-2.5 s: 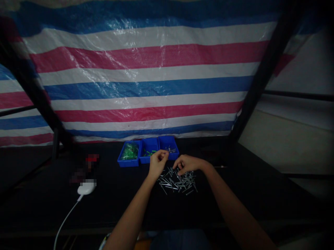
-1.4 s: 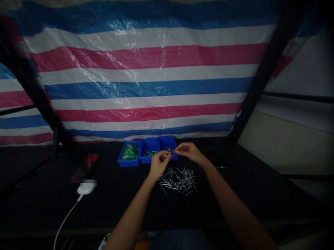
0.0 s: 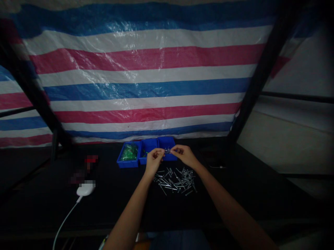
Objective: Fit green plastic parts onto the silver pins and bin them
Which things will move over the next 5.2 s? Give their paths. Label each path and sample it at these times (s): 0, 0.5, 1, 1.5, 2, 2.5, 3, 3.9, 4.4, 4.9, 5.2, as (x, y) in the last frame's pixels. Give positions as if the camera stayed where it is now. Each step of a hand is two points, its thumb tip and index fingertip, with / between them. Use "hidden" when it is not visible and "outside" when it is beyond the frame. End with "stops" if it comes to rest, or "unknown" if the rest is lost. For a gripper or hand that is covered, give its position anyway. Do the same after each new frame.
silver pin: (168, 151) (165, 151) (166, 150) (168, 151) (169, 152) (168, 153) (166, 153) (170, 149) (173, 147) (171, 149) (171, 149)
left hand: (165, 151)/(165, 152) (166, 152)/(165, 150) (167, 153)/(167, 154) (168, 154)/(168, 155) (169, 156)/(169, 157) (166, 153)/(166, 152) stops
right hand: (172, 152)/(171, 153) (167, 155)/(168, 157) (166, 158)/(167, 160) (170, 151)/(169, 152) (171, 154)/(171, 153) (172, 157)/(174, 156) (169, 159)/(170, 157) (172, 149)/(172, 147) (176, 146)/(174, 145) (174, 148)/(172, 147) (174, 148)/(171, 148)

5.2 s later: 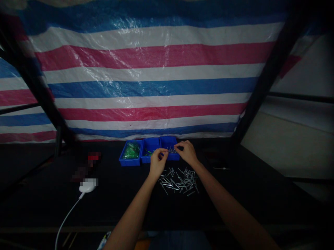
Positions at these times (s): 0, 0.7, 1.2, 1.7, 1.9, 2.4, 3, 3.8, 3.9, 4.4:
silver pin: hidden hidden hidden hidden hidden (185, 169) (179, 155) (174, 152) stops
left hand: (167, 153)/(168, 152) (167, 153)/(168, 152) (167, 152)/(167, 151) (168, 152)/(168, 152) (168, 153)/(168, 152) (168, 153)/(169, 152) (172, 155)/(172, 156) (176, 157)/(175, 159) (175, 157)/(175, 159) (172, 154)/(171, 155)
right hand: (176, 148)/(174, 148) (175, 148)/(173, 148) (183, 154)/(182, 154) (185, 170)/(184, 168) (189, 170)/(186, 168) (186, 170)/(185, 169) (180, 157)/(179, 157) (175, 150)/(173, 145) (174, 150)/(173, 145) (175, 149)/(174, 149)

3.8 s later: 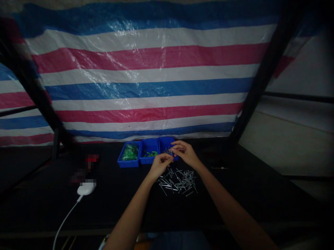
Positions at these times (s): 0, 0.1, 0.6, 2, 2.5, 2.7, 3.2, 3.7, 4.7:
left hand: (174, 158)/(174, 160) (174, 158)/(174, 160) (170, 155)/(170, 156) (169, 154)/(170, 157) (173, 157)/(174, 160) (173, 157)/(173, 160) (176, 163)/(177, 166) (178, 166)/(178, 166) (178, 166)/(178, 166)

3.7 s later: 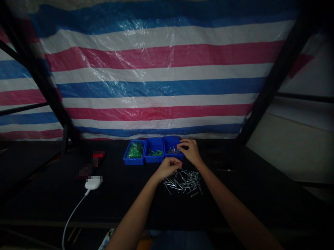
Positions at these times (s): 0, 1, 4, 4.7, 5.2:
silver pin: hidden hidden (183, 158) (178, 147) (173, 151)
right hand: (178, 146)/(177, 146) (177, 147)/(176, 147) (187, 159)/(188, 162) (179, 144)/(182, 151) (176, 149)/(182, 155)

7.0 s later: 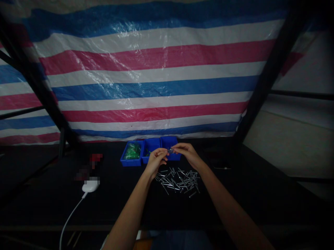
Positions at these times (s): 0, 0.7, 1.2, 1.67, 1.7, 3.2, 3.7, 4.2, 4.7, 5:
left hand: (167, 152)/(167, 151) (165, 150)/(166, 148) (166, 150)/(168, 151) (172, 154)/(172, 155) (172, 154)/(172, 155) (175, 162)/(176, 163) (177, 164)/(178, 166) stops
right hand: (174, 150)/(172, 149) (168, 159)/(171, 155) (169, 155)/(171, 153) (173, 149)/(173, 146) (174, 149)/(174, 145) (176, 144)/(175, 144) (176, 145)/(175, 145) stops

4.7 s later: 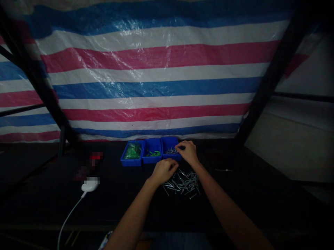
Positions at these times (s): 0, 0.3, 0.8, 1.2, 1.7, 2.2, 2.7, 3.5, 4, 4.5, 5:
silver pin: hidden hidden hidden hidden hidden (163, 174) (163, 173) (173, 154) (172, 151) (171, 152) (167, 153)
left hand: (178, 166)/(179, 167) (178, 166)/(179, 167) (177, 164)/(178, 166) (172, 156)/(173, 157) (170, 152)/(169, 154) (160, 147)/(162, 147) (161, 148)/(163, 148) (174, 158)/(174, 160) (174, 157)/(173, 156) (171, 155)/(171, 154) (167, 152)/(166, 146)
right hand: (176, 148)/(176, 148) (176, 148)/(176, 149) (182, 143)/(181, 144) (182, 168)/(180, 166) (174, 173)/(171, 170) (166, 177)/(165, 174) (165, 175)/(166, 174) (173, 151)/(172, 151) (174, 149)/(171, 149) (174, 151)/(172, 153) (168, 161)/(171, 157)

